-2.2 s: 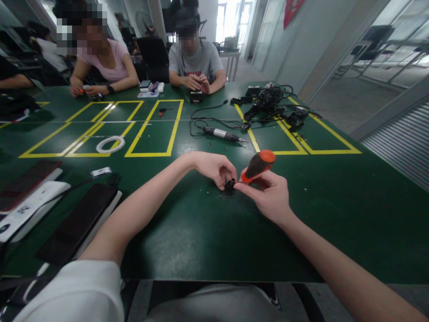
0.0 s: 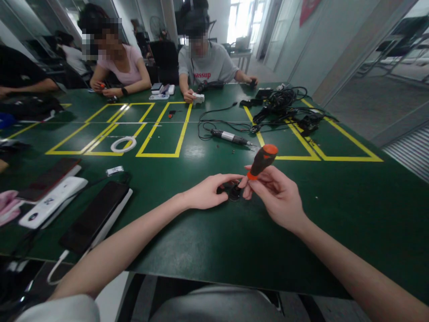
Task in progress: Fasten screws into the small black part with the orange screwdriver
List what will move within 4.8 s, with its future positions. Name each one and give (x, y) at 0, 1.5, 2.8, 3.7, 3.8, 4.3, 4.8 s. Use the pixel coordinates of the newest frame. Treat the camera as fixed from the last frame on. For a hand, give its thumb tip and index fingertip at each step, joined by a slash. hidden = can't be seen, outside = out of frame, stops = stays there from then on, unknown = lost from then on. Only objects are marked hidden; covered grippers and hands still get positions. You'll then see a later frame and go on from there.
orange and black screwdriver: (256, 170) (255, 167) (255, 171) (255, 171) (257, 168) (263, 172) (275, 171)
left hand: (225, 196)/(244, 183) (237, 202)/(235, 191) (234, 204)/(233, 194) (234, 202)/(235, 192) stops
right hand: (246, 182)/(245, 171) (244, 182)/(233, 175) (236, 181)/(238, 183) (241, 182)/(231, 155) (246, 182)/(236, 140) (278, 136)/(263, 179) (291, 150)/(285, 164)

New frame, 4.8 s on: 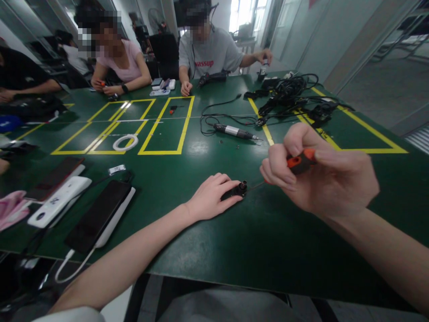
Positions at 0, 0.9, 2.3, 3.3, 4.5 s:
left hand: (242, 199)/(241, 188) (243, 201)/(243, 188) (231, 198)/(244, 189) stops
right hand: (308, 142)/(298, 159) (305, 140)/(303, 172) (320, 137)/(297, 174) (307, 136)/(299, 177) (303, 137)/(287, 174)

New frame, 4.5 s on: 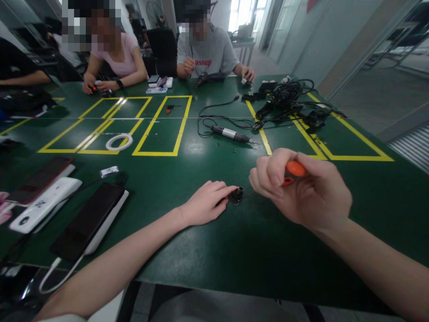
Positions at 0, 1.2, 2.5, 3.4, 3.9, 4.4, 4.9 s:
orange and black screwdriver: (282, 180) (288, 186) (286, 185) (284, 181) (286, 180) (291, 180) (286, 181)
left hand: (227, 200)/(238, 191) (228, 200)/(239, 191) (235, 201)/(238, 192) stops
right hand: (302, 150)/(284, 186) (315, 153)/(301, 208) (322, 160)/(297, 188) (315, 158)/(292, 181) (308, 149)/(304, 194) (311, 148)/(295, 190) (314, 161)/(290, 180)

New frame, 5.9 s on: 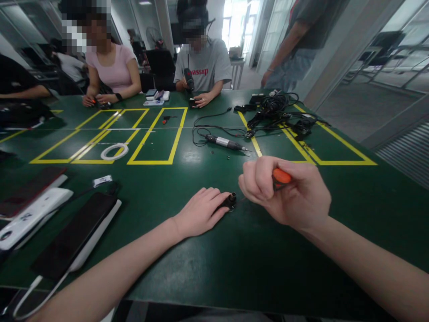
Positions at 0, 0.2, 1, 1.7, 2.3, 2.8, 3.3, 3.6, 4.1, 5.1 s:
orange and black screwdriver: (269, 183) (273, 180) (264, 178) (268, 186) (261, 177) (263, 180) (259, 182) (254, 176) (249, 176) (247, 179)
left hand: (229, 209)/(230, 201) (229, 210)/(230, 200) (231, 213)/(235, 190) stops
right hand: (277, 157)/(274, 196) (289, 153)/(274, 187) (274, 150)/(268, 187) (283, 158)/(269, 187) (273, 151)/(264, 181) (276, 149)/(266, 186) (233, 171)/(244, 185) (230, 186)/(238, 186) (239, 197)/(237, 190) (239, 197)/(240, 193)

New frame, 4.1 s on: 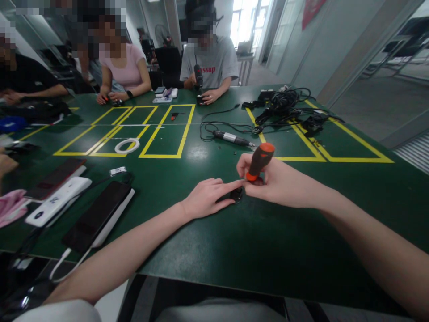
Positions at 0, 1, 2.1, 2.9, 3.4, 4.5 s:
orange and black screwdriver: (255, 168) (254, 171) (263, 176) (255, 168) (256, 170) (254, 166)

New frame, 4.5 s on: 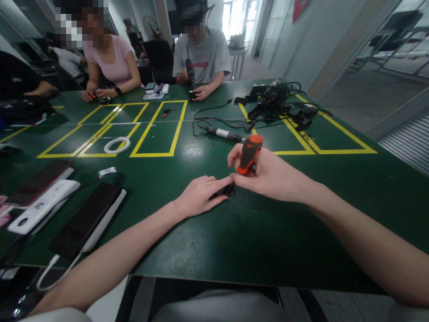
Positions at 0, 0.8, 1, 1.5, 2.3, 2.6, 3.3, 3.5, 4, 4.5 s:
orange and black screwdriver: (245, 162) (245, 165) (253, 168) (247, 166) (246, 162) (246, 163) (250, 165) (249, 166) stops
right hand: (235, 179)/(231, 171) (237, 181)/(233, 175) (238, 182)/(237, 178) (235, 180)/(231, 176) (237, 181)/(229, 175) (238, 181)/(230, 174) (238, 182)/(236, 176) stops

